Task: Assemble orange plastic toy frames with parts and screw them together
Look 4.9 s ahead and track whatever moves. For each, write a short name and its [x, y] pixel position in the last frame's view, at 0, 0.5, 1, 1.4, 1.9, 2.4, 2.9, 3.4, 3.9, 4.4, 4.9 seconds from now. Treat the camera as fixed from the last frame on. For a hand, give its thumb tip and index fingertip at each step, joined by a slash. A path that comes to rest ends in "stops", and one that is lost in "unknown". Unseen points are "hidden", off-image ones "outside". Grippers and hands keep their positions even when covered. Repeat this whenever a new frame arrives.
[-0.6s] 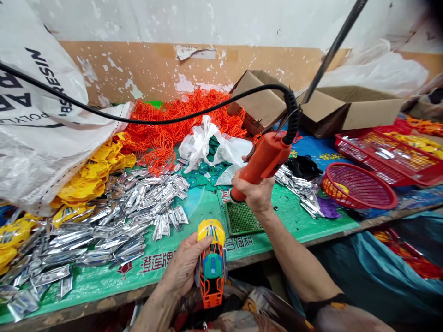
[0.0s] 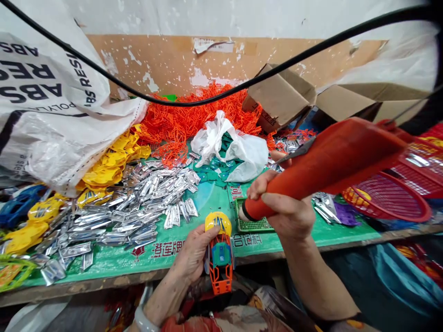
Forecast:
red electric screwdriver: [322, 166] [307, 183] [301, 184] [305, 190] [309, 185] [288, 159] [276, 161] [277, 162] [276, 162] stops
orange toy car with yellow hood: [220, 252] [220, 252] [220, 252] [220, 251] [220, 252] [217, 262] [218, 261] [219, 256] [218, 252] stops
left hand: [223, 227]/[224, 230] [222, 226]/[225, 225] [223, 225]/[226, 225] [222, 226]/[224, 228] [221, 229]/[224, 231] [224, 236]/[226, 242] [225, 235]/[226, 241] [220, 231]/[222, 237] [216, 228]/[215, 231] [218, 229]/[214, 230] [213, 226]/[210, 229]
right hand: [263, 196]/[270, 167] [245, 208]/[255, 175] [241, 210]/[247, 193] [239, 213]/[246, 192] [247, 212]/[255, 183] [253, 172]/[258, 172] [247, 176]/[252, 174] [247, 176]/[251, 176] [245, 178]/[251, 175] stops

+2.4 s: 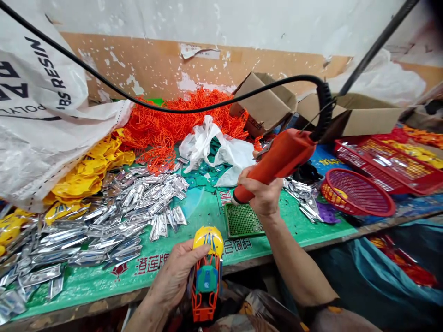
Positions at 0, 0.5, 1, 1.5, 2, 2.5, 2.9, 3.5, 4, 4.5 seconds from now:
red electric screwdriver: [273, 164] [263, 166] [264, 167] [263, 168] [263, 167] [261, 169] [283, 161] [273, 177] [268, 180] [260, 183]
orange toy car with yellow hood: [207, 274] [209, 272] [210, 267] [208, 262] [209, 261] [207, 259] [210, 255] stops
left hand: [214, 245]/[217, 251] [215, 243]/[217, 249] [210, 240]/[213, 246] [206, 237]/[205, 240] [208, 238]/[204, 239] [203, 235]/[200, 239] [205, 232]/[203, 231] [208, 233]/[210, 230] [205, 230]/[210, 229] [205, 233]/[209, 227]
right hand: [241, 178]/[246, 178] [235, 182]/[240, 180] [236, 182]/[239, 182] [234, 184]/[239, 181] [234, 184]/[240, 184] [232, 183]/[238, 182] [246, 177]/[251, 175] [224, 207]/[232, 190] [220, 210]/[226, 199] [213, 212]/[220, 207]

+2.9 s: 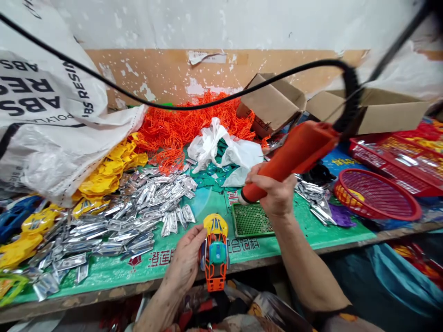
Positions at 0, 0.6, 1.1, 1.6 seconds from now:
red electric screwdriver: [289, 160] [277, 175] [273, 178] [265, 181]
right hand: [251, 176]/[256, 174] [230, 204]/[238, 188] [226, 207]/[232, 196] [219, 209]/[226, 204]

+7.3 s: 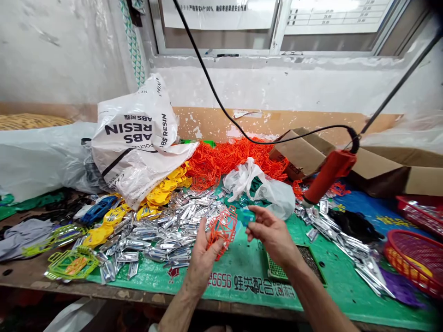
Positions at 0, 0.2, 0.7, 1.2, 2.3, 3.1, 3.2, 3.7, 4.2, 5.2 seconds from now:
red electric screwdriver: [327, 176] [327, 176] [327, 176] [327, 176] [327, 176] [327, 176] [327, 176] [327, 176] [352, 186] [324, 205]
orange plastic toy frame: [223, 230] [238, 239] [234, 266] [227, 248] [228, 251] [231, 256] [231, 257] [231, 258] [247, 270] [251, 271]
teal plastic toy window: [246, 217] [251, 238] [241, 252] [240, 249] [235, 250] [236, 255] [236, 255] [232, 254] [248, 266] [251, 267]
left hand: [223, 238]/[209, 218] [241, 259]/[232, 227] [238, 249]/[237, 251] [231, 236]/[228, 237] [231, 243]/[232, 239] [243, 256]/[240, 247] [243, 257]/[241, 249] [239, 254]/[232, 245] [253, 264]/[250, 255] [258, 266]/[254, 258]
right hand: [245, 221]/[243, 209] [249, 250]/[248, 229] [242, 260]/[236, 245] [239, 257]/[240, 242] [232, 257]/[234, 241] [241, 268]/[232, 249] [240, 269]/[231, 250] [315, 240]/[332, 223] [318, 185]/[317, 169] [286, 211]/[292, 207]

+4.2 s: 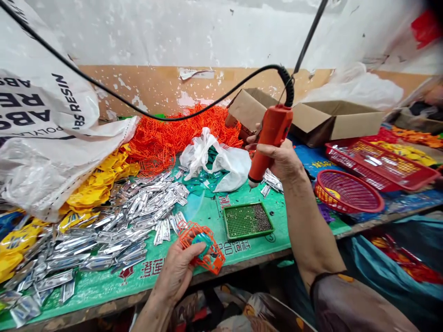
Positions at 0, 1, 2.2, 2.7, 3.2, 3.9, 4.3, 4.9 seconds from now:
red electric screwdriver: [270, 140] [256, 169] [257, 168] [260, 175] [248, 187] [248, 194] [226, 195] [279, 169]
left hand: [207, 241]/[206, 232] [213, 240]/[211, 232] [214, 238]/[212, 233] [215, 240]/[212, 233] [215, 240]/[213, 232] [215, 242]/[213, 233] stops
right hand: [257, 147]/[258, 130] [234, 180]/[240, 175] [235, 181]/[240, 176] [232, 203]/[238, 173] [219, 217]/[227, 186] [210, 226]/[213, 216] [198, 233]/[204, 226] [247, 189]/[252, 177]

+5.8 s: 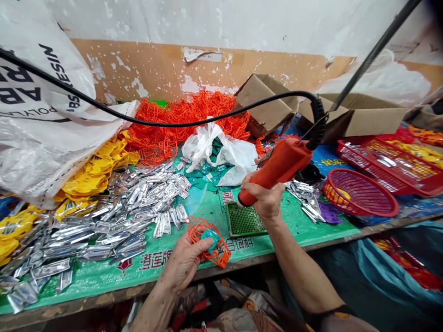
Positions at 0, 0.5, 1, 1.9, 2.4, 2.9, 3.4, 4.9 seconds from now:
red electric screwdriver: [274, 170] [271, 168] [292, 163] [270, 168] [269, 169] [302, 175] [291, 180] [282, 190]
left hand: [215, 239]/[212, 231] [213, 236]/[210, 227] [209, 233]/[206, 227] stops
right hand: [243, 182]/[248, 182] [240, 183]/[246, 181] [250, 181]/[255, 179] [240, 182]/[245, 181] [239, 182]/[245, 181] [247, 204]/[255, 175] [235, 213]/[247, 179] [230, 217]/[235, 193]

